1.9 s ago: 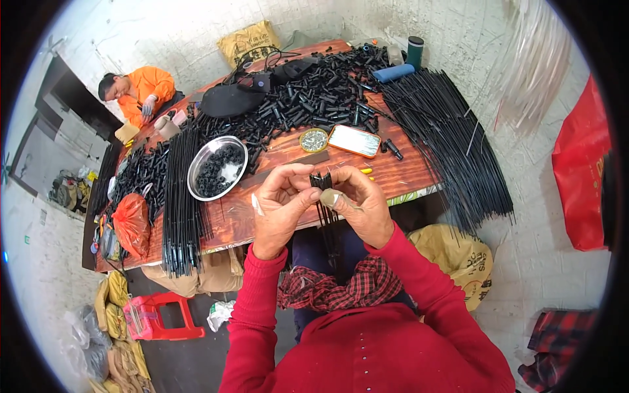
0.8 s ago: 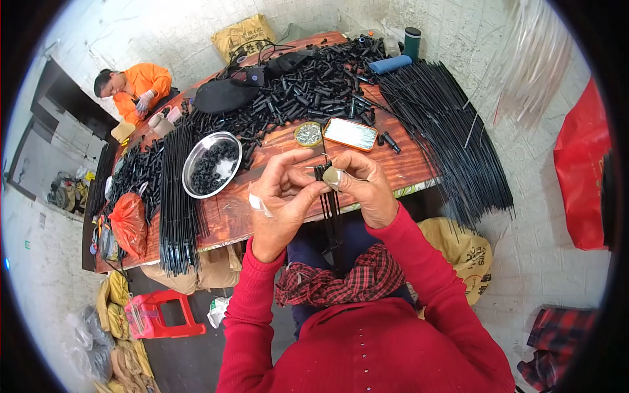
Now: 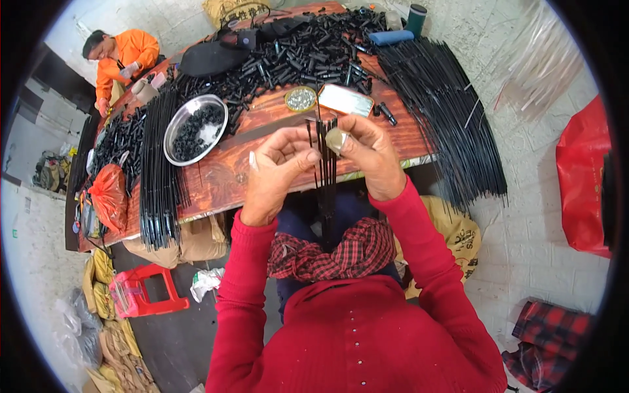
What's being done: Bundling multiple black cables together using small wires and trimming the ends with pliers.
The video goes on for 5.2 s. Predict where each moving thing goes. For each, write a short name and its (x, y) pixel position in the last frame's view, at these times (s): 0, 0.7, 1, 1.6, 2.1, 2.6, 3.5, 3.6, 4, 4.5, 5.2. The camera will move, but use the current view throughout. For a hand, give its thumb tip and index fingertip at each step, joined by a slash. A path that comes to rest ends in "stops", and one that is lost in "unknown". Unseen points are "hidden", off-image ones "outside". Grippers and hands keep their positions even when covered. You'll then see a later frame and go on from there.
bundle of thin black rods: (326, 175) (326, 180) (323, 176) (321, 179) (318, 184) (319, 184) (314, 184) (315, 185) (313, 184) (317, 183) (321, 177)
thin silver wire: hidden hidden hidden hidden hidden (315, 109) (308, 121) stops
left hand: (314, 152)/(310, 132) (318, 155)/(316, 147) (321, 156)/(316, 149) (319, 154)/(311, 132) (306, 140)/(309, 135) (305, 137)/(305, 127) (295, 140)/(290, 127) (295, 141)/(289, 130) (293, 142)/(287, 133) (292, 144)/(289, 135) (301, 139)/(298, 134)
right hand: (336, 139)/(330, 130) (334, 136)/(332, 130) (330, 137)/(327, 127) (323, 146)/(322, 135) (317, 146)/(316, 134) (311, 149)/(312, 134) (310, 153)/(311, 142) (310, 153)/(311, 141) (311, 154)/(309, 141) (310, 143)/(304, 131) (324, 129)/(304, 122)

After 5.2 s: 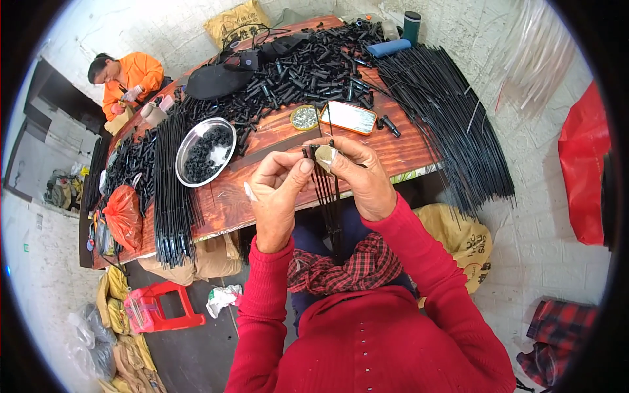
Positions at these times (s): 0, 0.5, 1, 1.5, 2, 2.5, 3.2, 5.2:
bundle of thin black rods: (327, 199) (333, 199) (327, 203) (322, 200) (323, 197) (326, 198) (322, 211) (344, 244)
thin silver wire: (315, 146) (315, 145) (314, 154) (315, 144) (317, 137) (311, 152) (304, 160) hidden
left hand: (307, 164)/(304, 160) (297, 159)/(302, 153) (291, 159)/(286, 179) (291, 162)/(283, 176) (297, 158)/(290, 175) (303, 171)/(296, 150) (280, 172)/(288, 148) (274, 211)/(284, 197)
right hand: (328, 154)/(309, 148) (339, 150)/(318, 141) (328, 164)/(310, 160) (330, 156)/(304, 161) (319, 162)/(310, 157) (328, 151)/(308, 146) (333, 164)/(310, 148) (445, 220)/(432, 203)

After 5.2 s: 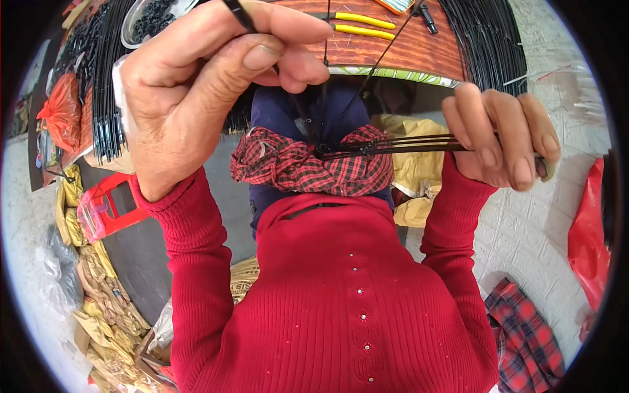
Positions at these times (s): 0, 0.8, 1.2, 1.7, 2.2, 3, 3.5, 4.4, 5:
bundle of thin black rods: (403, 145) (371, 42) (344, 34) (335, 33) (359, 30) (359, 38) (357, 33) (346, 32) (321, 34)
left hand: (258, 42)/(281, 27) outside outside outside outside outside outside outside outside
right hand: (538, 176)/(547, 147) outside outside outside outside outside outside outside (372, 16)/(346, 14)

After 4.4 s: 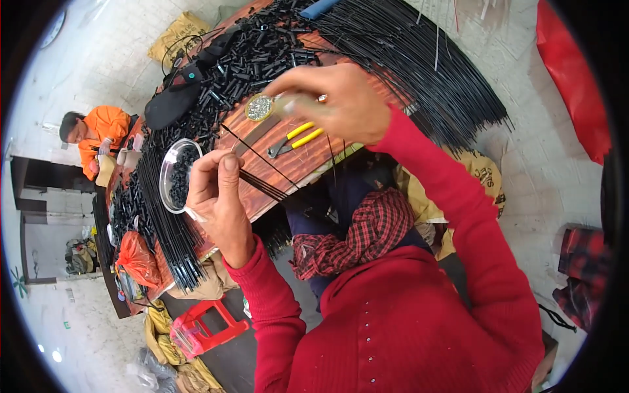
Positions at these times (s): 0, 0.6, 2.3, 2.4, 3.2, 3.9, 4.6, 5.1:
bundle of thin black rods: (267, 188) (265, 187) (261, 195) (261, 195) (264, 190) (265, 185) (283, 226) (265, 236)
thin silver wire: hidden hidden (234, 145) (234, 145) hidden hidden (201, 206) (191, 249)
left hand: (232, 158)/(230, 153) (231, 160)/(233, 144) (224, 170)/(226, 154) (225, 170)/(226, 155) (229, 156)/(225, 144) (238, 158)/(220, 137) (194, 223)/(188, 211) (201, 263)/(180, 260)
right hand: (290, 102)/(276, 93) (288, 149)/(279, 154) (265, 172)/(277, 178) (265, 172)/(278, 178) (271, 176)/(263, 166) (277, 182)/(261, 164) (306, 155)/(299, 163) (318, 195)/(309, 206)

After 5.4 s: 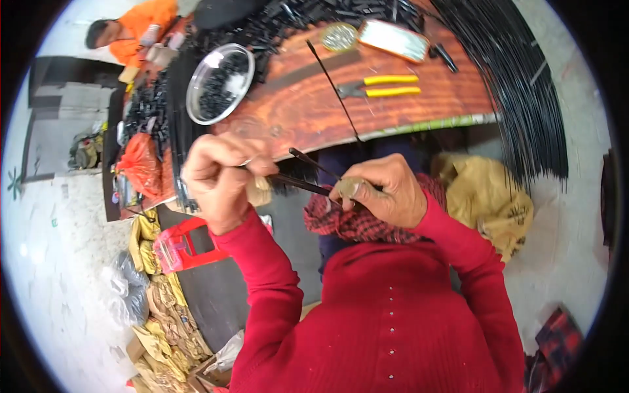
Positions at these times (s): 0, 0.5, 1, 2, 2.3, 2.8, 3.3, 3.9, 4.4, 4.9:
bundle of thin black rods: (300, 184) (282, 178) (285, 175) (288, 175) (287, 175) (290, 169) (298, 149) (316, 159) (301, 170) (300, 183)
thin silver wire: (246, 162) (236, 148) (238, 144) (247, 143) (246, 141) (251, 133) hidden hidden hidden (246, 133)
left hand: (240, 169)/(234, 159) (235, 157)/(234, 148) (237, 153)/(231, 143) (239, 160)/(232, 148) (240, 157)/(234, 147) (247, 144)/(240, 135) (262, 122)/(257, 105) (284, 136)/(268, 114) (262, 148)/(245, 136) (263, 177)/(246, 162)
right hand: (348, 185)/(343, 192) (327, 173)/(329, 184) (326, 172)/(328, 183) (324, 174)/(328, 186) (325, 173)/(330, 187) (323, 172)/(329, 185) (325, 164)/(329, 171) (358, 113)/(360, 109) (325, 137)/(311, 148) (314, 157)/(312, 169)

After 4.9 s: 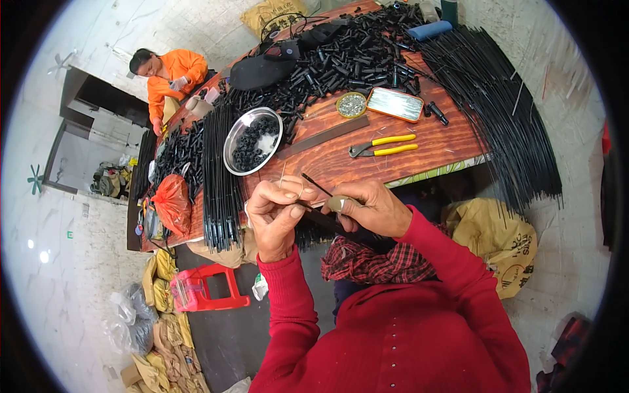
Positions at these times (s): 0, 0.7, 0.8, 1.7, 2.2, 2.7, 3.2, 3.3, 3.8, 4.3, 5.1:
bundle of thin black rods: (324, 218) (328, 218) (329, 219) (330, 219) (329, 211) (335, 205) (340, 203) (339, 201) (352, 199) (355, 204) (354, 205)
thin silver wire: (289, 178) (293, 176) (293, 177) (296, 177) (306, 181) hidden hidden hidden hidden hidden hidden
left hand: (299, 209)/(287, 198) (305, 206)/(293, 197) (306, 206)/(294, 197) (309, 205)/(297, 197) (308, 198)/(297, 188) (321, 190)/(310, 174) (333, 186)/(323, 171) (334, 183)/(323, 167) (343, 183)/(329, 152) (352, 183)/(339, 165) (340, 183)/(331, 144)
right hand: (335, 201)/(333, 212) (339, 206)/(335, 212) (339, 204)/(336, 210) (340, 207)/(335, 208) (344, 208)/(337, 200) (345, 198)/(334, 176) (345, 191)/(341, 171) (342, 191)/(341, 175) (349, 179)/(347, 174) (360, 185)/(363, 187) (362, 185)/(357, 180)

